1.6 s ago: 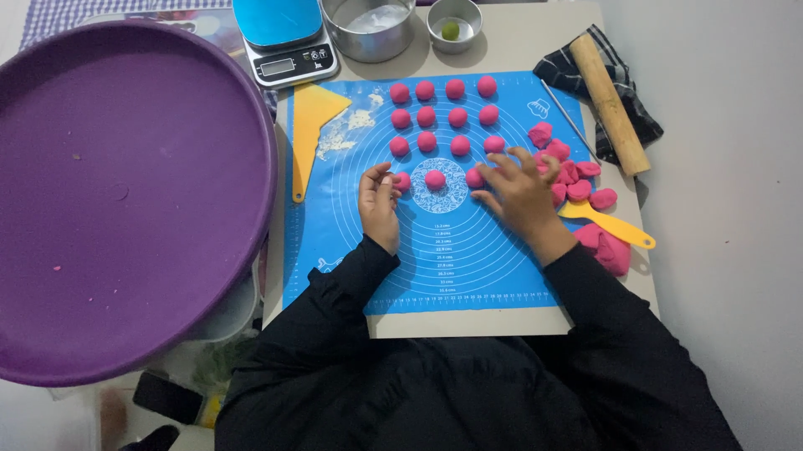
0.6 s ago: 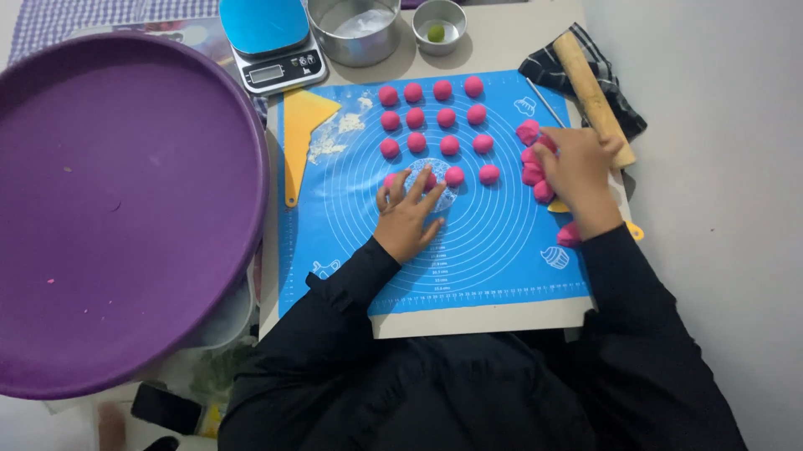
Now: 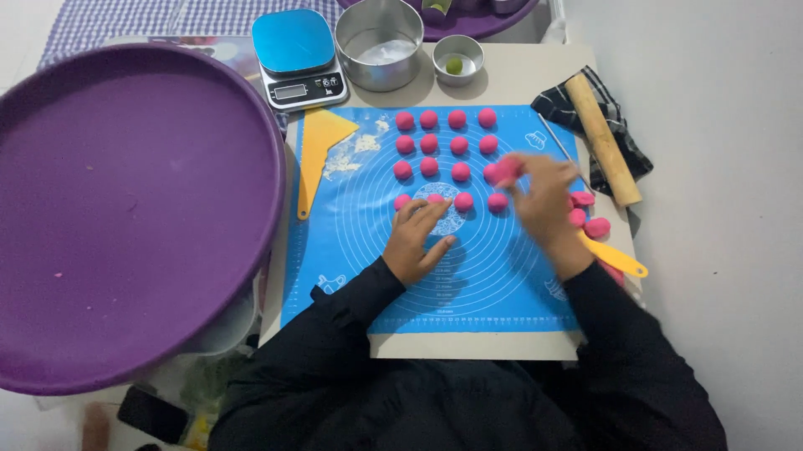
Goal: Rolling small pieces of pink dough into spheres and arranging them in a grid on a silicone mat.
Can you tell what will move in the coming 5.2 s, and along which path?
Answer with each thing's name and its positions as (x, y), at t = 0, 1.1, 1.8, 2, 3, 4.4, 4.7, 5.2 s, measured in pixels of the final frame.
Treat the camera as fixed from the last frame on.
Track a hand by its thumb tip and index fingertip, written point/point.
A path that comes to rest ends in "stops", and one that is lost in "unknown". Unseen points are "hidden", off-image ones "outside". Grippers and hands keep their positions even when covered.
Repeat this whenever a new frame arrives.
pink dough piece: (508, 169) (441, 225) (443, 232) (450, 238) (458, 234) (451, 241) (444, 233) (454, 240)
left hand: (453, 239)/(451, 200) (445, 227)/(445, 218) (445, 228)/(448, 232) (445, 236)/(456, 238) (452, 235)/(465, 235) (456, 248)/(456, 243) (452, 235)/(442, 248) (458, 241)/(454, 257)
right hand: (491, 185)/(502, 164) (446, 235)/(436, 208) (438, 251)/(436, 214) (442, 253)/(436, 224) (458, 249)/(446, 223) (457, 255)/(429, 220) (426, 257)/(429, 215) (442, 262)/(441, 228)

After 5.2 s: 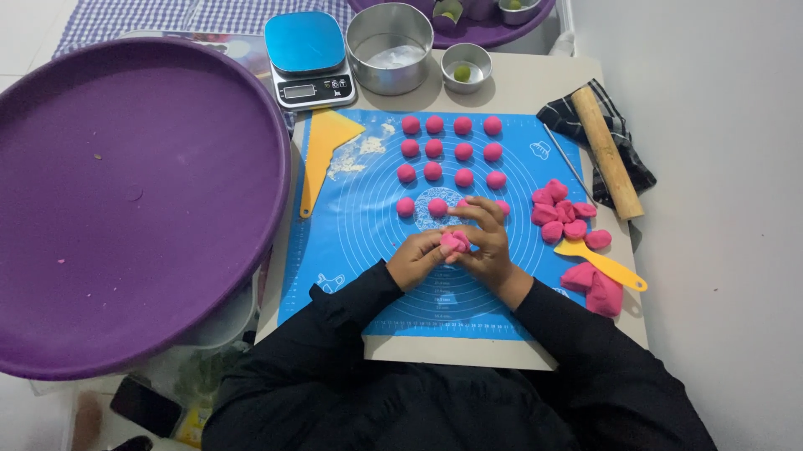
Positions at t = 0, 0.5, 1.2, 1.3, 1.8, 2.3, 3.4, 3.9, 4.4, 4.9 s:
pink dough piece: (454, 243) (464, 237) (447, 234) (449, 234) (454, 234) (458, 235) (453, 240) (458, 238) (456, 243) (440, 230)
left hand: (458, 244)/(453, 260) (452, 239)/(446, 232) (450, 241)/(453, 223) (449, 238)/(448, 229) (451, 235)/(455, 233) (451, 244)/(460, 222) (456, 237)/(455, 236) (454, 251)/(467, 221) (457, 251)/(462, 226) (440, 234)/(449, 220)
right hand: (441, 264)/(442, 231) (448, 237)/(447, 239) (456, 240)/(437, 235) (449, 241)/(437, 240) (448, 240)/(434, 235) (455, 238)/(444, 232) (445, 251)/(431, 238) (452, 243)/(443, 245) (449, 254)/(429, 243) (433, 260)/(435, 247)

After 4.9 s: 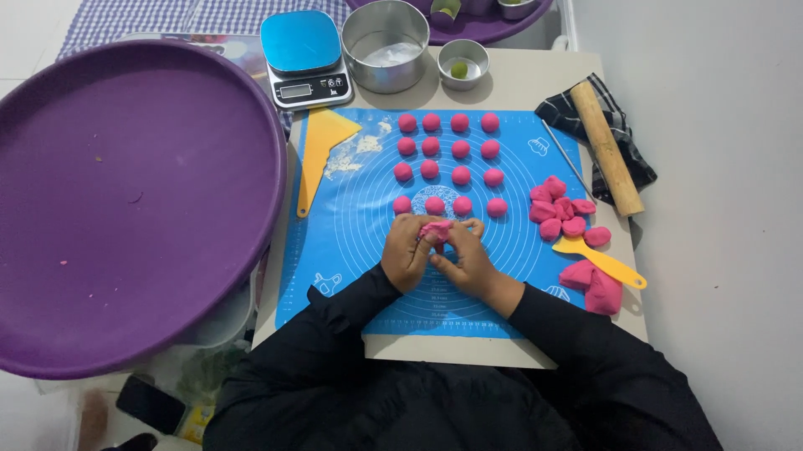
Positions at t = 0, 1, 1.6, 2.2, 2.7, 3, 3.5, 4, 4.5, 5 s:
pink dough piece: (437, 231) (436, 237) (440, 245) (475, 273) (501, 293) hidden hidden hidden hidden hidden
pink dough ball: (496, 208) (496, 208) (496, 208) (496, 208) (496, 208) (496, 208) (496, 208) (524, 204) stops
left hand: (435, 234)/(445, 220) (445, 237)/(449, 239) (457, 256)/(464, 233) (440, 247)/(466, 234) (460, 276)/(473, 234) (464, 309)/(471, 240) (463, 313)/(476, 242) (469, 323)/(478, 244) stops
right hand: (430, 261)/(432, 247) (427, 255)/(444, 212) (439, 263)/(451, 214) (443, 254)/(433, 244) (489, 298)/(496, 250) (457, 290)/(466, 223) (455, 302)/(459, 260) (506, 267)/(527, 222) (457, 304)/(468, 256) (485, 261)/(503, 216)

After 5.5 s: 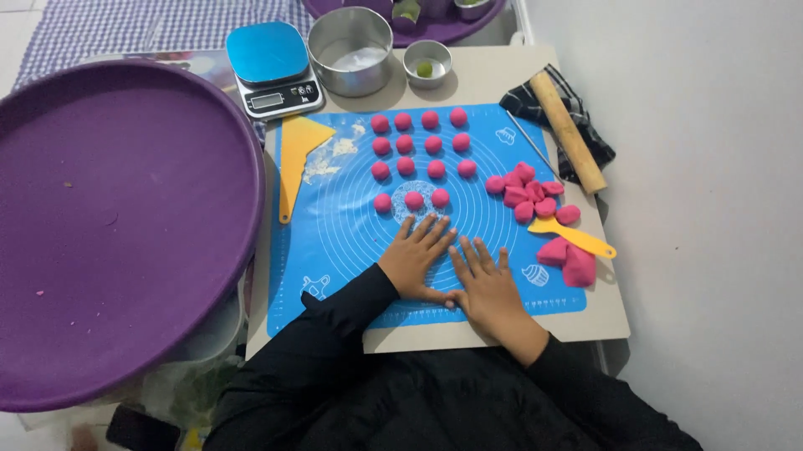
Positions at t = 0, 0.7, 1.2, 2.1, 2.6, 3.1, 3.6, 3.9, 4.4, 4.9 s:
pink dough ball: (440, 198) (440, 198) (440, 198) (440, 198) (440, 198) (439, 199) (438, 199) (449, 200) (500, 144) (492, 138)
pink dough ball: (494, 184) (491, 187) (475, 195) (482, 117) stops
right hand: (447, 293)/(452, 250) (485, 195)/(486, 172) (470, 201)/(465, 182) (480, 129)/(478, 111) (469, 125)/(470, 91) (418, 214)/(410, 188) (434, 211)/(429, 195) (444, 211)/(439, 196) (493, 154)/(490, 134) (488, 147)/(485, 125)

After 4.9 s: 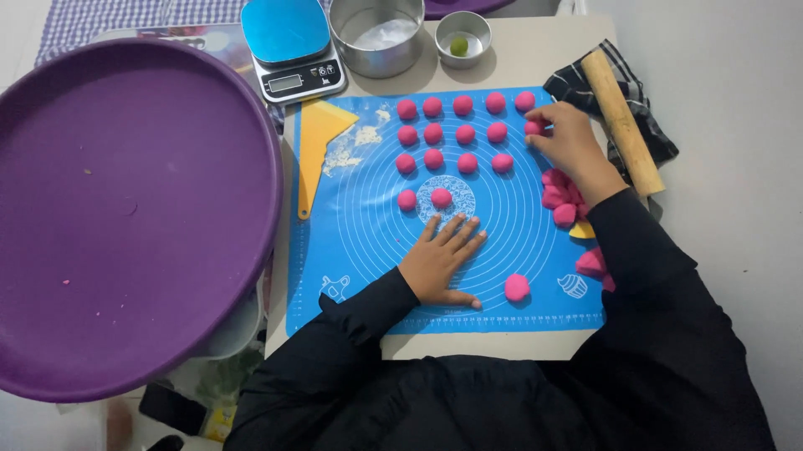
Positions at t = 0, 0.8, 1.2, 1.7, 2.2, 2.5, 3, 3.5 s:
pink dough ball: (440, 198) (440, 198) (435, 197) (521, 164) (523, 155) (507, 166) (534, 161) (531, 161)
right hand: (529, 138)/(527, 113) (472, 163)/(470, 142) (433, 210)/(427, 194) (508, 169)/(509, 154) (512, 165)/(512, 132) (495, 172)/(490, 148) (522, 171)/(522, 141) (519, 180)/(521, 148)

